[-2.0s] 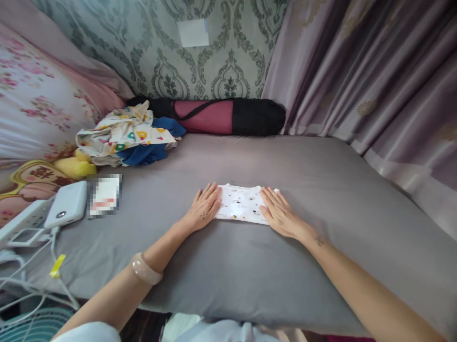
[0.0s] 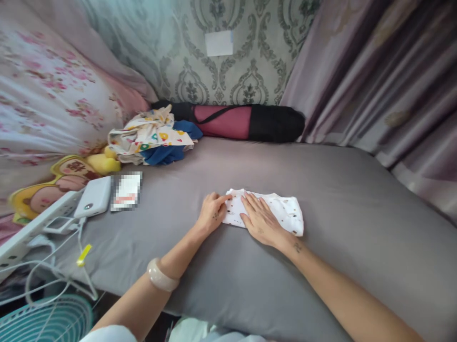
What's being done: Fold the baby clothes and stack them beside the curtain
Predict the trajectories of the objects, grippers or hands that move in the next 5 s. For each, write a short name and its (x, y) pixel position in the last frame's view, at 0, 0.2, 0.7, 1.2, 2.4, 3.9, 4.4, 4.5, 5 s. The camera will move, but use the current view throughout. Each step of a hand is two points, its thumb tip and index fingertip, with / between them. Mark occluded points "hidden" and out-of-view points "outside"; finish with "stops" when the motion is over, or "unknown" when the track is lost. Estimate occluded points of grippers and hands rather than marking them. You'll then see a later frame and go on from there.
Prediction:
folded white baby garment with tiny print: (263, 211) (263, 211) (263, 211) (263, 211) (263, 211) (348, 206) (384, 186) (381, 187) (398, 185)
left hand: (223, 203)/(232, 198) (223, 203)/(231, 196) (222, 204)/(230, 196) (229, 204)/(231, 196) (245, 207)/(245, 198) (311, 190)/(307, 187) (330, 172)/(323, 169) (306, 178)/(302, 171) (281, 183)/(276, 175)
right hand: (243, 214)/(242, 198) (248, 215)/(251, 198) (270, 218)/(270, 201) (294, 225)/(292, 205) (278, 217)/(270, 202) unknown

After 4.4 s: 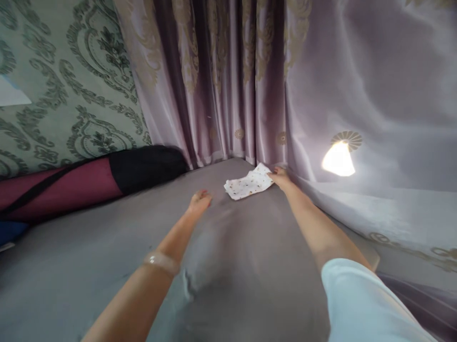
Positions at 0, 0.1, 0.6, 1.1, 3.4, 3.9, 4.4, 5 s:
baby shirt with colorful letters: outside outside outside outside hidden (48, 324) (86, 307) (68, 332)
left hand: (212, 193)/(209, 191) (199, 208)/(195, 201) (176, 230)/(172, 220) (175, 230)/(172, 220) unknown
right hand: (269, 173)/(272, 167) (267, 177)/(270, 170) (228, 190)/(229, 182) (241, 185)/(246, 180) (158, 243)/(161, 229) (161, 245)/(158, 235) (165, 258)/(146, 257) (139, 298)/(142, 290)

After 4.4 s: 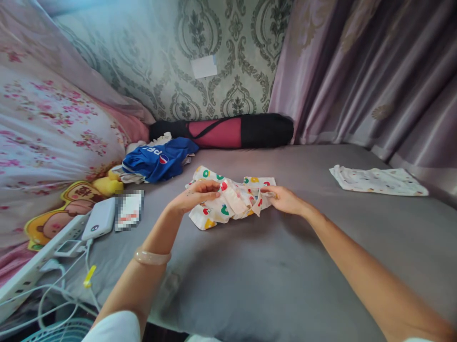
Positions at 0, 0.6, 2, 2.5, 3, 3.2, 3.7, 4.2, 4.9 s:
baby shirt with colorful letters: (232, 198) (232, 205) (269, 145) (258, 140) (260, 139) (258, 124) (257, 137) (259, 145) (257, 143)
left hand: (222, 196)/(222, 190) (216, 209)/(215, 202) (206, 59)/(202, 64) unknown
right hand: (272, 199)/(259, 192) (267, 208)/(262, 207) (352, 36)/(342, 56) (317, 59)/(311, 64) (333, 44)/(320, 52) outside/(348, 6) (335, 39)/(319, 52) (330, 51)/(318, 64) (343, 35)/(326, 50)

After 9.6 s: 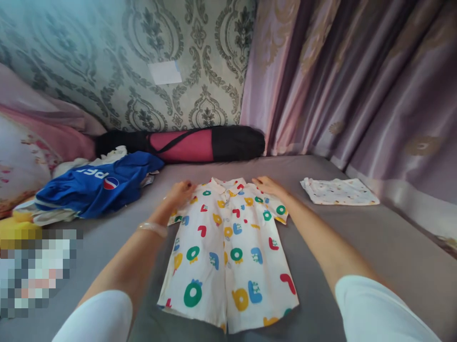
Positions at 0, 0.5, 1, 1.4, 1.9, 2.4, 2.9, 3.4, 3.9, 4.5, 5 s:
baby shirt with colorful letters: (228, 242) (228, 242) (229, 241) (229, 240) (226, 248) (225, 249) (225, 250) (226, 255) (223, 253) (223, 252) (227, 249)
left hand: (196, 186)/(192, 189) (171, 197)/(166, 200) (168, 194)/(166, 194) (157, 241)/(152, 248) (164, 307)/(163, 276) (158, 292)/(161, 267) (151, 298)/(158, 266) (146, 311)/(162, 282) (213, 332)/(216, 326) outside (196, 266)/(192, 241)
right hand: (254, 181)/(257, 188) (275, 195)/(276, 195) (283, 194)/(280, 192) (298, 231)/(299, 236) (296, 301)/(286, 262) (294, 304)/(282, 276) (305, 297)/(287, 275) (303, 314)/(284, 302) (243, 323)/(239, 329) (242, 332)/(234, 334) (254, 260)/(253, 232)

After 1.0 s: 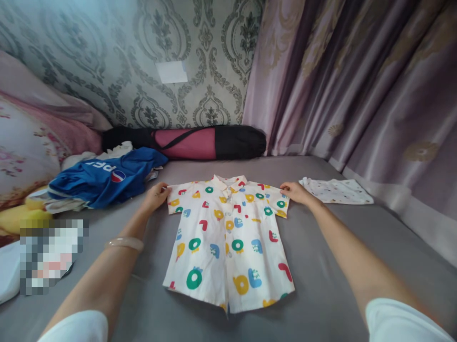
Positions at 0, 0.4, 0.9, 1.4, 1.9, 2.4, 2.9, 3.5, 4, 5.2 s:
baby shirt with colorful letters: (228, 235) (230, 233) (227, 239) (226, 239) (226, 240) (227, 245) (225, 242) stops
left hand: (171, 189)/(169, 189) (162, 231)/(157, 238) (169, 289)/(168, 263) (163, 276)/(166, 255) (157, 282)/(163, 254) (153, 292)/(167, 267) (215, 310)/(217, 307) (225, 333)/(227, 323) (199, 255)/(194, 233) (216, 204)/(211, 194)
right hand: (281, 192)/(279, 190) (294, 226)/(295, 231) (290, 287)/(282, 253) (289, 289)/(278, 265) (298, 284)/(283, 265) (296, 297)/(280, 288) (242, 304)/(238, 310) (241, 310)/(233, 313) (253, 250)/(252, 226) (240, 202)/(245, 193)

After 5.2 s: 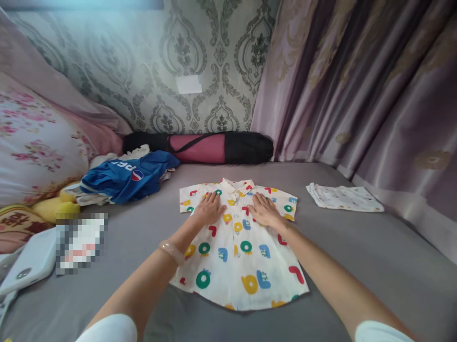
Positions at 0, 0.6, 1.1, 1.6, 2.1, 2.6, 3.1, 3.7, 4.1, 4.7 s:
baby shirt with colorful letters: (237, 237) (237, 237) (237, 237) (242, 240) (233, 236) (233, 236) (234, 239) (231, 241) (234, 241) (225, 237)
left hand: (225, 204)/(220, 195) (230, 190)/(226, 180) (228, 192)/(227, 182) (276, 199)/(279, 202) (306, 211)/(293, 200) (292, 201)/(293, 203) (250, 186)/(250, 185) (244, 195)/(239, 193) (245, 198)/(245, 191) (287, 325)/(286, 277)
right hand: (248, 203)/(253, 195) (244, 190)/(248, 180) (261, 185)/(261, 180) (300, 264)/(304, 274) (300, 269)/(300, 275) (298, 270)/(295, 261) (294, 278)/(284, 266) (288, 288)/(269, 276) (293, 272)/(279, 270) (245, 202)/(248, 193)

